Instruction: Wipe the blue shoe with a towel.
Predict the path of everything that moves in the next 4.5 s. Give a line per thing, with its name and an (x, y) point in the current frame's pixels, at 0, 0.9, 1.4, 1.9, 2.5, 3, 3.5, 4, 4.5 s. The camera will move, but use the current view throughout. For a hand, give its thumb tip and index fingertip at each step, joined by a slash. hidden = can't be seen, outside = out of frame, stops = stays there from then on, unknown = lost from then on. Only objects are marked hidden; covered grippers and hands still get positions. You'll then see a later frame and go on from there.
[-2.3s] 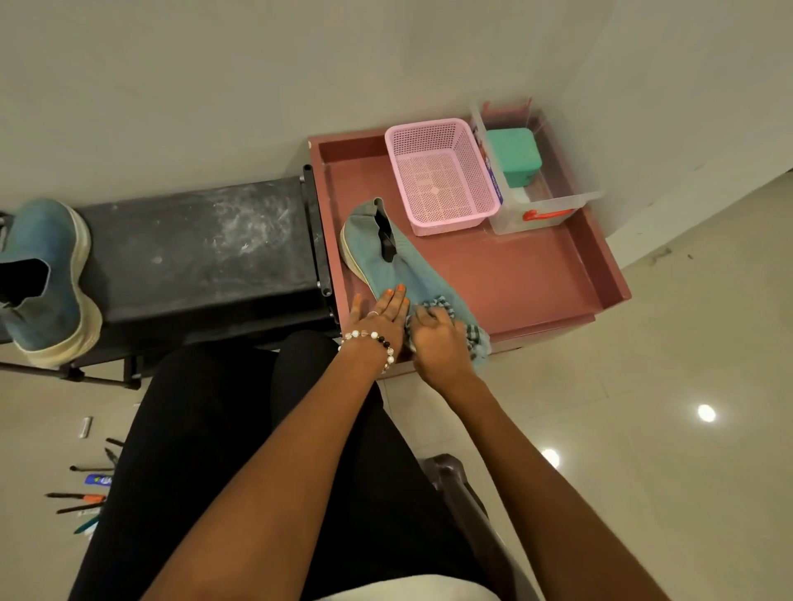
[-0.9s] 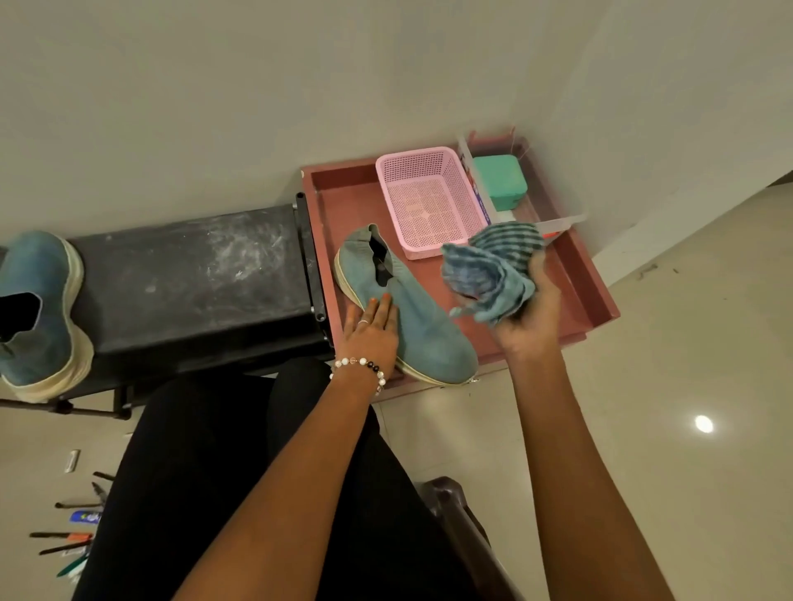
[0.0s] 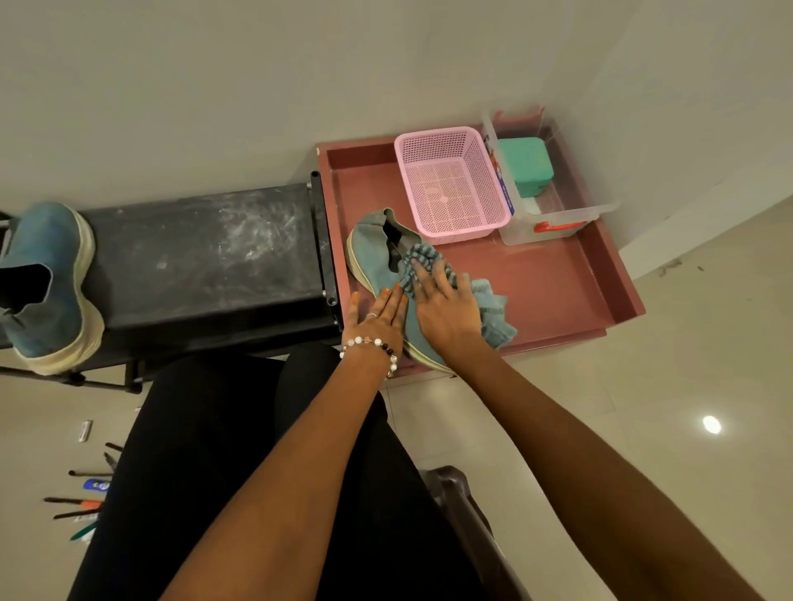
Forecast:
blue striped towel: (461, 295) (484, 338) (474, 320) (447, 280) (450, 281) (452, 291) (534, 380) (477, 315) (479, 325)
left hand: (389, 327)/(402, 289) (385, 331)/(402, 288) (386, 327)/(402, 287) (396, 333)/(402, 288) (419, 335)/(403, 291) (413, 334)/(402, 290) (416, 324)/(409, 309) (444, 356)/(428, 298) (454, 355)/(428, 298)
right hand: (419, 303)/(415, 269) (461, 356)/(449, 319) (453, 338)/(435, 302) (423, 289)/(408, 263) (421, 292)/(409, 264) (421, 299)/(411, 269) (546, 357)/(514, 341) (466, 347)/(452, 308) (452, 357)/(447, 317)

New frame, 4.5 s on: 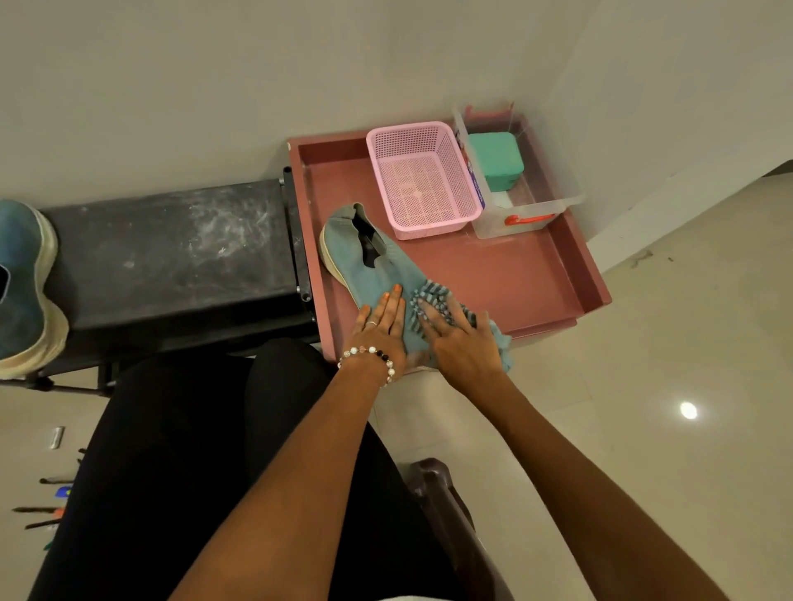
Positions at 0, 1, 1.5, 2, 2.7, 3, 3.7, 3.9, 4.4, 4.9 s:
blue slip-on shoe: (388, 285) (387, 285) (388, 285) (385, 282) (382, 283) (382, 280) (389, 310) (386, 311) (392, 333) (409, 318)
blue striped towel: (451, 317) (443, 329) (444, 328) (452, 317) (438, 282) (448, 301) (475, 356) (455, 386) (423, 456) (429, 378)
left hand: (427, 348)/(401, 293) (425, 357)/(400, 292) (426, 359)/(400, 293) (426, 358)/(399, 293) (426, 358)/(397, 294) (419, 352)/(396, 294) (420, 382)/(394, 321) (410, 349)/(401, 347) (393, 386)/(411, 354) (363, 308)/(374, 288)
right hand: (425, 350)/(420, 310) (451, 365)/(425, 337) (456, 364)/(426, 332) (425, 348)/(420, 310) (410, 311)/(403, 279) (416, 321)/(409, 284) (475, 338)/(463, 330) (421, 364)/(436, 349) (393, 397)/(416, 401) (440, 332)/(441, 340)

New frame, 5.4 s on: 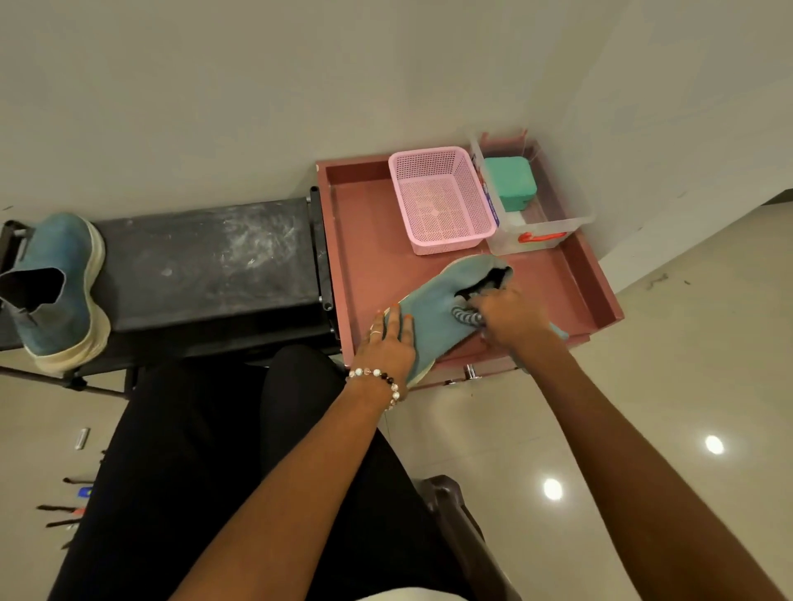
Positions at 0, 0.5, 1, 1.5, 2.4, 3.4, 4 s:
blue slip-on shoe: (440, 315) (481, 302) (479, 301) (477, 298) (477, 295) stops
blue striped towel: (477, 315) (504, 311) (479, 326) (485, 315) (444, 324) (477, 302) (431, 321)
left hand: (399, 378)/(401, 310) (427, 340)/(413, 291) (417, 361)/(410, 299) (406, 365)/(411, 303) (427, 361)/(423, 302) (433, 357)/(411, 292) (427, 356)/(403, 290)
right hand: (481, 322)/(473, 303) (499, 282)/(506, 273) (463, 345)/(460, 317) (472, 341)/(467, 308) (464, 373)/(436, 335) (455, 309)/(445, 286) (430, 353)/(408, 318)

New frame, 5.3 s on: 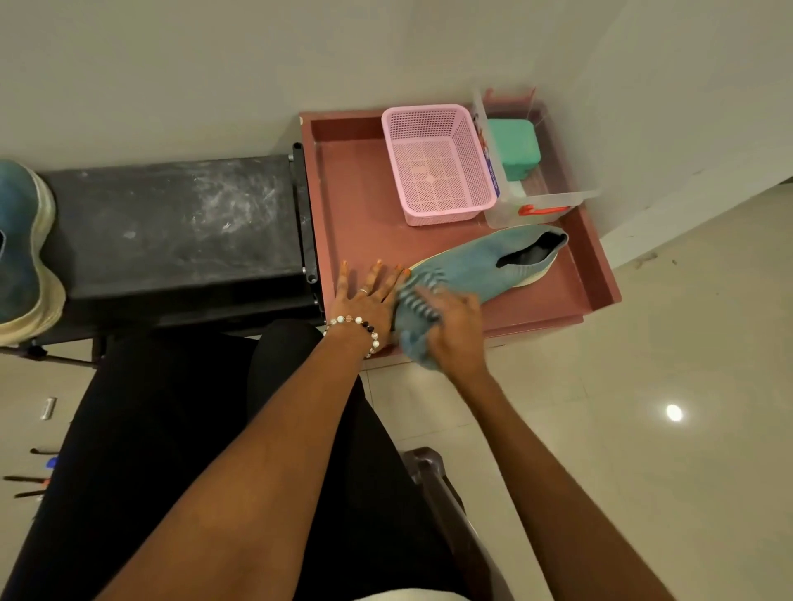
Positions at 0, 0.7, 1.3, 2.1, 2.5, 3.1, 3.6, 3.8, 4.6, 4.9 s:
blue striped towel: (419, 315) (436, 314) (441, 310) (518, 289) (443, 338) (509, 280) (515, 284) (457, 299) (506, 298) (467, 346)
left hand: (411, 331)/(407, 266) (411, 331)/(406, 263) (414, 332)/(406, 263) (415, 331)/(407, 263) (417, 335)/(405, 264) (411, 345)/(435, 295) stops
right hand: (432, 323)/(420, 289) (475, 373)/(431, 330) (481, 368)/(438, 324) (508, 312)/(504, 277) (460, 336)/(431, 312) (513, 315)/(493, 288) (503, 301)/(498, 270) (452, 359)/(449, 321) (480, 310)/(484, 289) (477, 325)/(453, 315)

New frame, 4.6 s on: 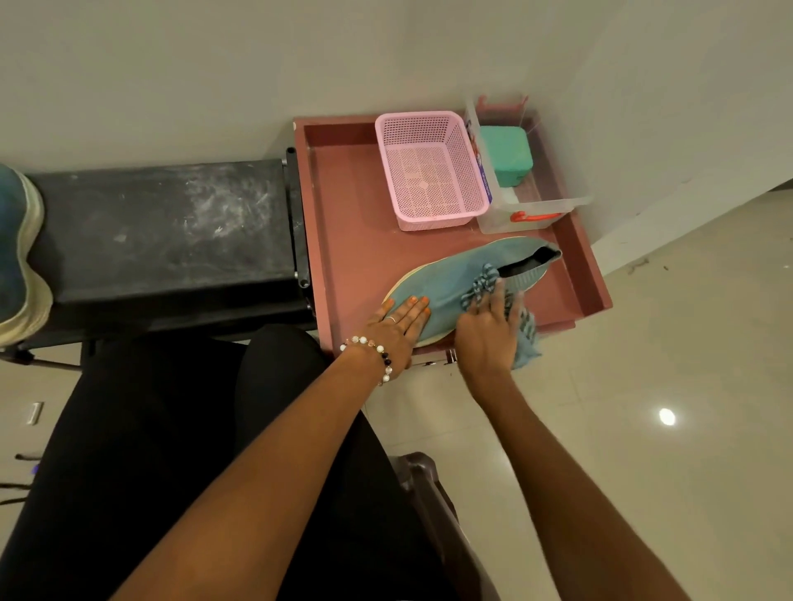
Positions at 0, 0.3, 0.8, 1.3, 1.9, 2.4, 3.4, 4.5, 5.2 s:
blue striped towel: (498, 304) (459, 352) (449, 297) (439, 306) (439, 291) (432, 309) (515, 390) (461, 301) (459, 307)
left hand: (403, 342)/(428, 300) (409, 346)/(425, 297) (403, 353)/(430, 306) (400, 352)/(430, 304) (400, 340)/(433, 305) (405, 342)/(429, 308) (454, 301)/(434, 261) (446, 346)/(438, 279) (423, 334)/(435, 278)
right hand: (472, 316)/(476, 294) (469, 331)/(445, 321) (461, 343)/(443, 311) (440, 335)/(426, 301) (436, 320)/(422, 284) (437, 328)/(416, 304) (535, 380)/(525, 368) (460, 372)/(452, 327) (477, 342)/(461, 324)

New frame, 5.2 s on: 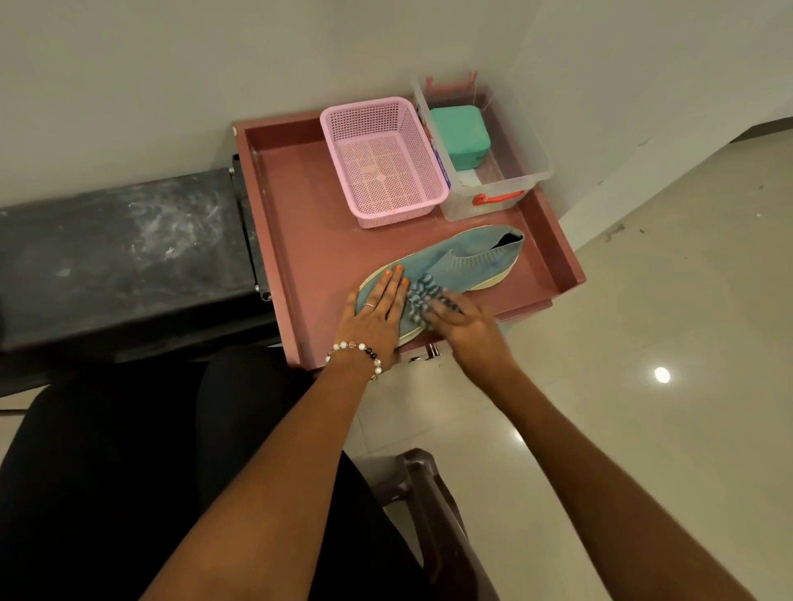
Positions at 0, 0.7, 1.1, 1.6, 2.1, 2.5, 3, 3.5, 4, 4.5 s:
blue striped towel: (429, 300) (443, 302) (406, 322) (425, 311) (443, 294) (455, 296) (443, 298) (423, 305) (409, 332) (461, 369)
left hand: (396, 333)/(401, 273) (397, 364)/(401, 279) (390, 353)/(396, 278) (389, 348)/(396, 279) (389, 361)/(396, 279) (390, 353)/(397, 276) (388, 359)/(395, 278) (391, 363)/(394, 278) (388, 352)/(395, 276) (431, 307)/(429, 295)
right hand: (451, 334)/(433, 317) (451, 336)/(436, 314) (406, 362)/(396, 334) (407, 365)/(407, 335) (435, 335)/(433, 309) (453, 333)/(443, 303) (458, 320)/(440, 305) (441, 333)/(422, 305) (420, 355)/(401, 325) (492, 346)/(476, 316)

